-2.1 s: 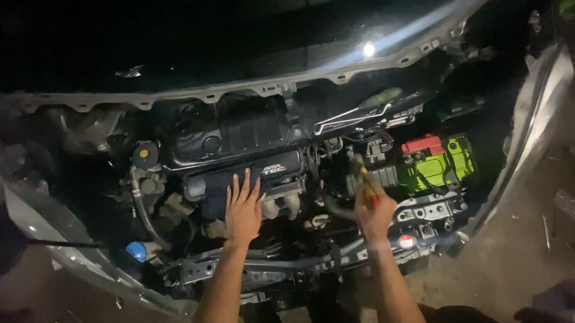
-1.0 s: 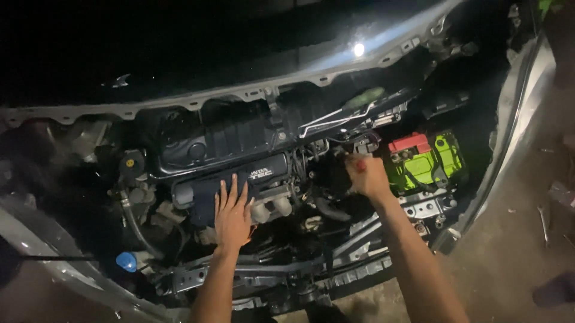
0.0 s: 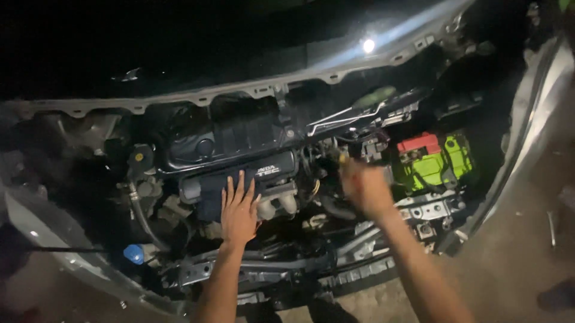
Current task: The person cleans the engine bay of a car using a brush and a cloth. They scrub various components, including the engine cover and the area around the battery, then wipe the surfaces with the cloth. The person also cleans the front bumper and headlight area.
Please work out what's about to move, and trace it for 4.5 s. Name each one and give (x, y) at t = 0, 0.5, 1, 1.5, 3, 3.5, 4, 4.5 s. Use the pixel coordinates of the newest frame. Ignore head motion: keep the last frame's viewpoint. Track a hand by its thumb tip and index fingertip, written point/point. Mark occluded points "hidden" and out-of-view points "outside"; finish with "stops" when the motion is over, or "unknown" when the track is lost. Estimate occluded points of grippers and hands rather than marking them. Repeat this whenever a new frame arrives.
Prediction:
yellow paintbrush with red-tipped handle: (346, 165) (328, 189) (338, 206) (355, 205) (392, 169) (358, 159) (388, 169) (401, 159)
dark navy cloth: (218, 195) (219, 195) (218, 196) (219, 195) (331, 187) (339, 183) (339, 181) (346, 184)
left hand: (261, 198)/(254, 180) (257, 202)/(253, 180) (261, 201)/(255, 182) (261, 200)/(254, 181) (346, 197)/(339, 181) (357, 194)/(347, 185) (357, 192)/(344, 176) (355, 197)/(344, 176)
right hand: (344, 181)/(345, 185) (321, 208)/(323, 190) (326, 227)/(332, 227) (364, 230)/(361, 219) (391, 175)/(392, 172) (364, 179)/(359, 169) (389, 179)/(377, 175) (402, 166)/(393, 160)

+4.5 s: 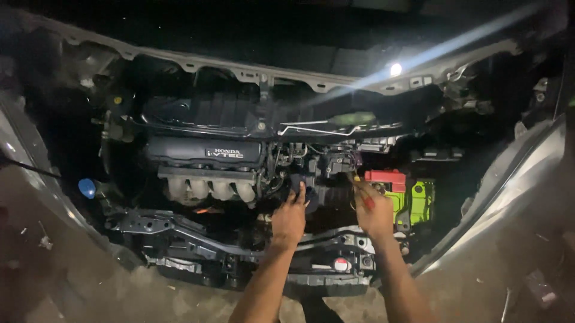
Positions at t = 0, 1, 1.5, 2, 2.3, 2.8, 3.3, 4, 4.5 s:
yellow paintbrush with red-tipped handle: (358, 185) (359, 213) (308, 213) (310, 212) (298, 224) (323, 220) (394, 254) (382, 254) (365, 246)
dark navy cloth: (301, 190) (296, 190) (279, 196) (272, 201) (275, 198) (284, 196) (311, 187) (289, 183) (306, 185)
left hand: (304, 206)/(302, 183) (301, 203)/(301, 180) (281, 211)/(279, 190) (273, 206)/(268, 191) (279, 209)/(273, 191) (293, 210)/(289, 188) (325, 208)/(356, 207) (301, 210)/(325, 200) (322, 206)/(339, 190)
right hand: (356, 192)/(351, 184) (353, 233)/(359, 242) (308, 226)/(305, 220) (316, 237)/(309, 221) (301, 256)/(290, 232) (332, 243)/(315, 225) (387, 279)/(389, 260) (381, 296)/(386, 268) (369, 282)/(366, 250)

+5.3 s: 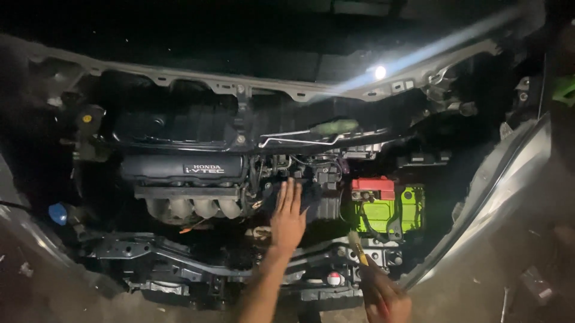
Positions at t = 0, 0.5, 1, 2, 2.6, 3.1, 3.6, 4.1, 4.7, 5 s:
yellow paintbrush with red-tipped handle: (364, 258) (337, 176) (351, 169) (359, 172) (421, 196) (446, 201) (372, 164) (392, 160) (393, 163) (421, 175)
dark navy cloth: (291, 196) (295, 197) (294, 196) (295, 195) (323, 161) (346, 157) (328, 197) (322, 184) (321, 181) (338, 165)
left hand: (309, 209)/(298, 183) (303, 214)/(296, 186) (306, 212)/(297, 183) (305, 213)/(298, 183) (340, 161)/(338, 172) (355, 161)/(343, 149) (341, 213)/(336, 205) (325, 200)/(315, 184) (319, 194)/(326, 209) (354, 174)/(335, 163)
right hand: (367, 285)/(364, 264) (335, 174)/(338, 171) (343, 172)/(346, 164) (353, 168)/(355, 165) (425, 198)/(421, 194) (454, 205)/(446, 200) (374, 163)/(372, 159) (394, 162)/(389, 156) (396, 171)/(400, 166) (430, 175)/(424, 173)

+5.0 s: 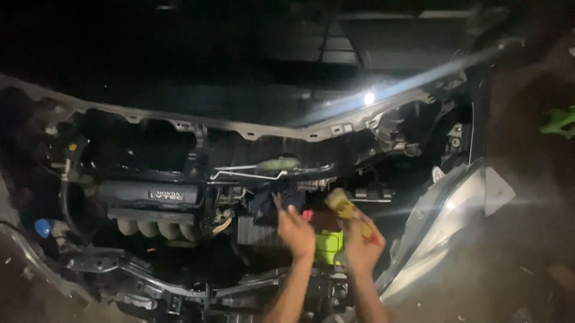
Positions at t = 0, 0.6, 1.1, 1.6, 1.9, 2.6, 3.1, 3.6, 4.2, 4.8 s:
yellow paintbrush with red-tipped handle: (349, 214) (374, 242) (383, 250) (375, 241) (376, 241) (393, 243) (388, 235) (383, 196) (365, 188) (388, 192)
dark navy cloth: (277, 199) (316, 194) (315, 196) (302, 202) (319, 197) (349, 192) (314, 211) (298, 214) (334, 222) (337, 223)
left hand: (290, 208)/(276, 197) (330, 208)/(323, 184) (322, 210)/(318, 186) (301, 216)/(301, 204) (331, 202)/(330, 208) (346, 204)/(342, 198) (310, 222)/(314, 239) (284, 227)/(279, 227) (339, 247)/(332, 234) (341, 247)/(333, 232)
right hand: (356, 214)/(353, 211) (387, 248)/(386, 246) (397, 245)/(395, 246) (390, 239)/(388, 239) (391, 246)/(385, 244) (407, 241)/(404, 245) (400, 237)/(395, 238) (374, 207)/(374, 201) (357, 192)/(361, 187) (384, 195)/(384, 189)

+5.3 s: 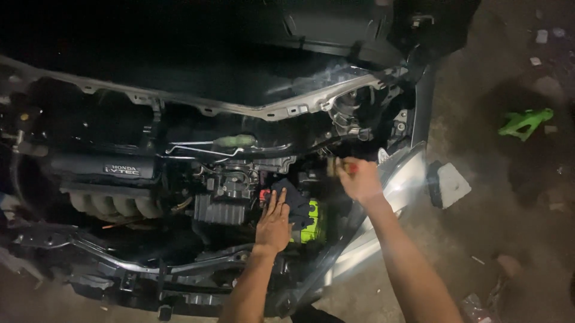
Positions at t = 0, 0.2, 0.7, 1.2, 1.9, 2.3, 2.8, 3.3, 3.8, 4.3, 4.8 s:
yellow paintbrush with red-tipped handle: (340, 167) (340, 167) (305, 195) (313, 197) (334, 193) (348, 179) (336, 151) (329, 149) (323, 150) (316, 162) (313, 174)
left hand: (292, 223)/(285, 210) (290, 224)/(284, 209) (290, 225)/(289, 206) (286, 227)/(280, 221) stops
right hand: (336, 170)/(340, 165) (335, 170)/(338, 171) (301, 207)/(304, 208) (316, 222)/(312, 217) (327, 203)/(332, 193) (343, 177)/(348, 183) (327, 159)/(329, 155) (324, 160)/(329, 158) (322, 153)/(322, 148) (312, 167)/(313, 165) (313, 180)/(309, 173)

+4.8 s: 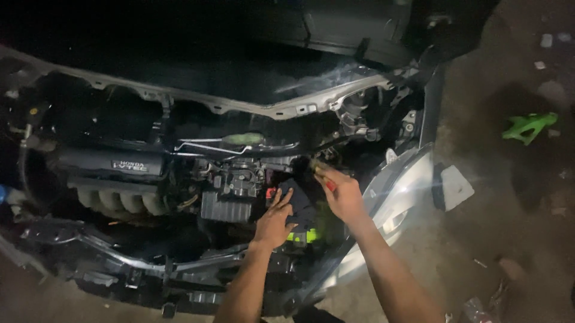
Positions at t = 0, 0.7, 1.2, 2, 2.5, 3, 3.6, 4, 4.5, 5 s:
yellow paintbrush with red-tipped handle: (322, 174) (359, 160) (340, 192) (370, 178) stops
dark navy cloth: (297, 203) (297, 203) (292, 202) (322, 165) (326, 171) (316, 167) (326, 162) (331, 159) (332, 158) (356, 161)
left hand: (295, 224)/(290, 219) (295, 225)/(291, 220) (294, 225)/(289, 222) (324, 174)/(315, 165) (324, 182)/(315, 163) (341, 177)/(336, 163) (340, 180)/(338, 165) (338, 170)/(331, 169) (355, 165)/(349, 170) (361, 160)/(361, 162)
right hand: (321, 180)/(317, 173) (354, 162)/(357, 160) (329, 202)/(334, 190) (374, 175)/(377, 184) (381, 175)/(383, 186) (383, 178)/(383, 187) (380, 179)/(382, 183) (381, 178)/(382, 187) stops

